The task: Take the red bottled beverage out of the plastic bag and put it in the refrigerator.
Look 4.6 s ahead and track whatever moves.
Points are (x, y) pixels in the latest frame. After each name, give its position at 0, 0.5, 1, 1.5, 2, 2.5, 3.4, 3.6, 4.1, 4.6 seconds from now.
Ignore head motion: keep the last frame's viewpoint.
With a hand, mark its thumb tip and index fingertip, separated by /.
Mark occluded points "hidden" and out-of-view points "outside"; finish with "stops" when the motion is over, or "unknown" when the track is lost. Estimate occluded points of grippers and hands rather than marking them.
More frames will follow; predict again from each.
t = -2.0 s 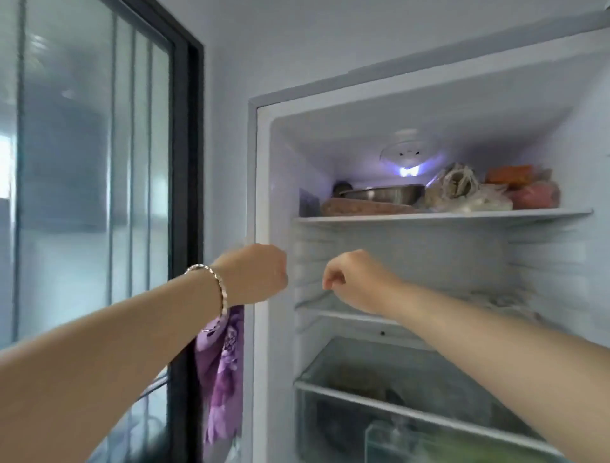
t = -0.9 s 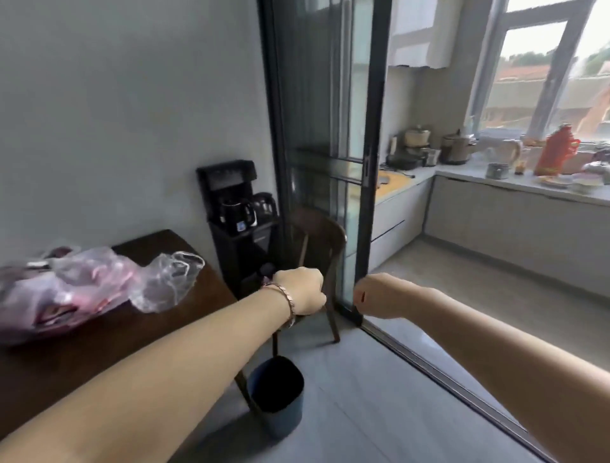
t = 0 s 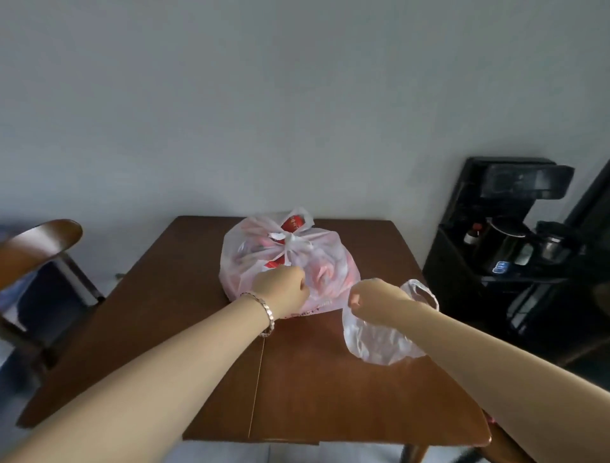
white plastic bag of drinks: (289, 263) (280, 269) (285, 270) (280, 260) (278, 255) (279, 260) (279, 249) (277, 250) (267, 219) (267, 219)
red drink bottle with white cap: hidden hidden hidden hidden hidden (252, 209) (252, 209) (252, 209) (253, 233) (244, 210)
left hand: (300, 282)/(295, 294) (273, 218)/(279, 217) (280, 236)/(287, 240) (280, 233)/(276, 230) (277, 222)/(274, 231) (219, 239)/(223, 236) (221, 254)/(202, 258) (214, 266)/(206, 272) (256, 268)/(257, 253) (264, 234)/(257, 238)
right hand: (354, 300)/(354, 304) (295, 231)/(298, 232) (289, 240)/(291, 241) (283, 229)/(286, 234) (278, 242)/(287, 238) (348, 226)/(354, 217) (340, 261)/(347, 257) (352, 265)/(352, 270) (251, 275)/(269, 266) (246, 266)/(261, 249)

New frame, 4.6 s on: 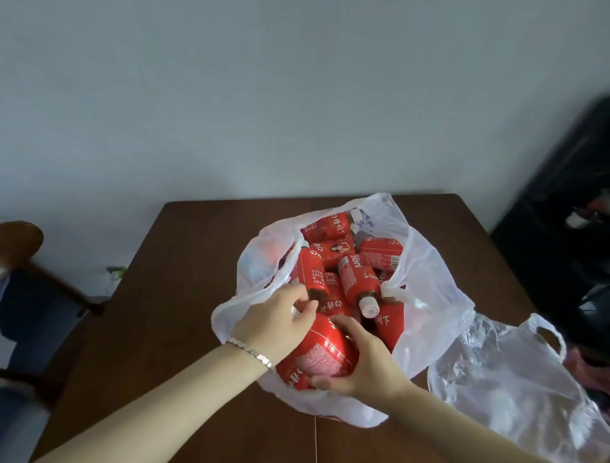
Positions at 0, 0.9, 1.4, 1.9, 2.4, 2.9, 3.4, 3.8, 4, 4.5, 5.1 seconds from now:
red drink bottle with white cap: (317, 351) (337, 356) (339, 354) (339, 355) (339, 357) (401, 376) hidden hidden hidden hidden hidden
red drink bottle with white cap: (359, 281) (359, 336) (362, 336) (360, 331) (356, 334) (363, 288) (515, 365) hidden hidden hidden hidden
red drink bottle with white cap: (390, 320) (390, 320) (390, 320) (391, 335) (392, 316) (440, 285) outside hidden hidden hidden hidden
left hand: (322, 295)/(310, 304) (378, 336)/(360, 285) (382, 322)/(367, 290) (381, 327)/(364, 297) (368, 334)/(349, 313) (394, 274)/(352, 267) outside/(581, 340) unknown
right hand: (302, 381)/(317, 320) (341, 319)/(347, 306) (376, 278)/(366, 278) (362, 316)/(339, 296) (370, 288)/(380, 288) (415, 256)/(436, 263) outside unknown

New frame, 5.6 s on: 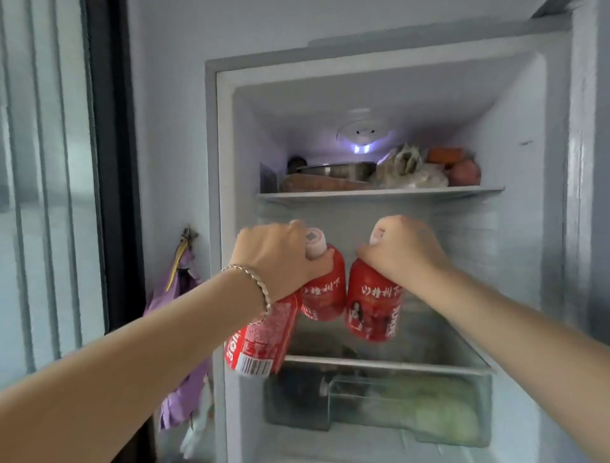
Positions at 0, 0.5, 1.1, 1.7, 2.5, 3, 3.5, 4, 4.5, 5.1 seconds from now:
red drink bottle with white cap: (262, 332) (298, 262) (292, 256) (301, 262) (308, 237) (308, 236) (306, 236) (321, 239) hidden hidden
red drink bottle with white cap: (322, 282) (337, 245) (332, 249) (331, 252) (332, 243) (330, 241) (336, 240) (336, 240) hidden hidden
red drink bottle with white cap: (375, 296) (374, 259) (368, 246) (365, 248) (358, 241) (359, 242) (363, 242) (363, 242) hidden hidden
left hand: (337, 241)/(303, 239) (354, 218)/(337, 214) (341, 209)/(320, 212) (317, 211)/(301, 207) (325, 257)/(321, 226) (317, 252)/(320, 227) (318, 246)/(318, 225) (303, 260)/(298, 260) outside unknown
right hand: (359, 241)/(372, 250) (359, 207)/(369, 216) (312, 243)/(324, 195) (322, 259)/(367, 218) (334, 259)/(367, 220) (332, 248)/(335, 228) (340, 261)/(335, 262) (324, 266)/(320, 269) outside unknown

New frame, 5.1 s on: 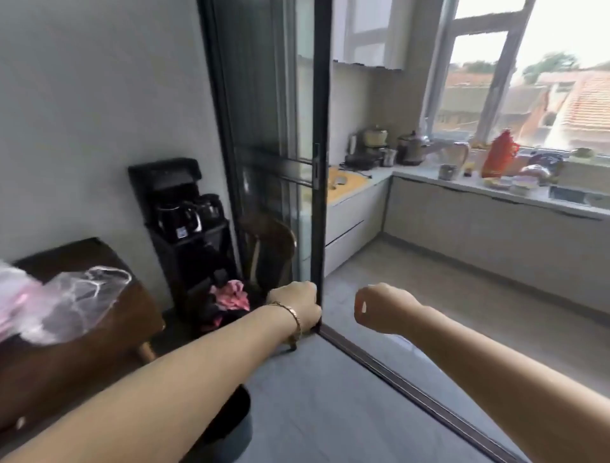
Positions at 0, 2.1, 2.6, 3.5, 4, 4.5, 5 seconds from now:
white plastic bag of drinks: (14, 301) outside outside outside outside stops
left hand: (314, 300)/(315, 299) outside outside outside outside outside outside
right hand: (359, 307)/(356, 309) outside outside outside outside outside outside

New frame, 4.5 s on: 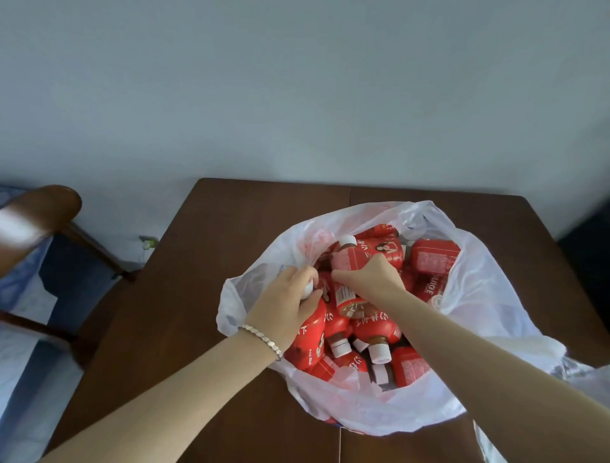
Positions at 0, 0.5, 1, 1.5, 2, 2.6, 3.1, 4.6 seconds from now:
red drink bottle with white cap: (307, 332) (312, 353) (306, 373) (306, 384) (309, 397) outside hidden hidden
red drink bottle with white cap: (353, 280) (378, 321) (373, 352) (372, 359) (403, 372) hidden hidden hidden
red drink bottle with white cap: (377, 330) (377, 330) (377, 330) (394, 313) (544, 428) hidden hidden hidden
left hand: (324, 290)/(320, 280) (344, 293)/(333, 282) (360, 325)/(331, 330) (364, 340)/(334, 337) (412, 314)/(375, 302) unknown
right hand: (331, 271)/(369, 262) (354, 348)/(380, 278) (378, 304)/(378, 290) (393, 302)/(403, 303) (436, 312)/(458, 303) unknown

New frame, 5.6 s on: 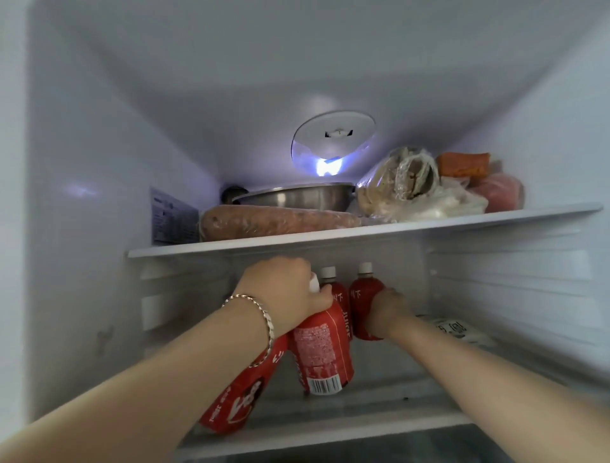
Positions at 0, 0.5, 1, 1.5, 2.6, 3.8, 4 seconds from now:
red drink bottle with white cap: (243, 384) (259, 372) (267, 345) (247, 327) (239, 322) hidden hidden
red drink bottle with white cap: (321, 344) (323, 343) (315, 332) (289, 325) (286, 318) hidden hidden
left hand: (337, 280)/(305, 284) (340, 265)/(299, 277) (287, 307)/(274, 274) (264, 331)/(254, 284) (289, 351)/(258, 295) unknown
right hand: (361, 314)/(382, 290) (293, 342)/(306, 300) (286, 330)/(323, 295) (280, 356)/(294, 338) (347, 354)/(345, 347) unknown

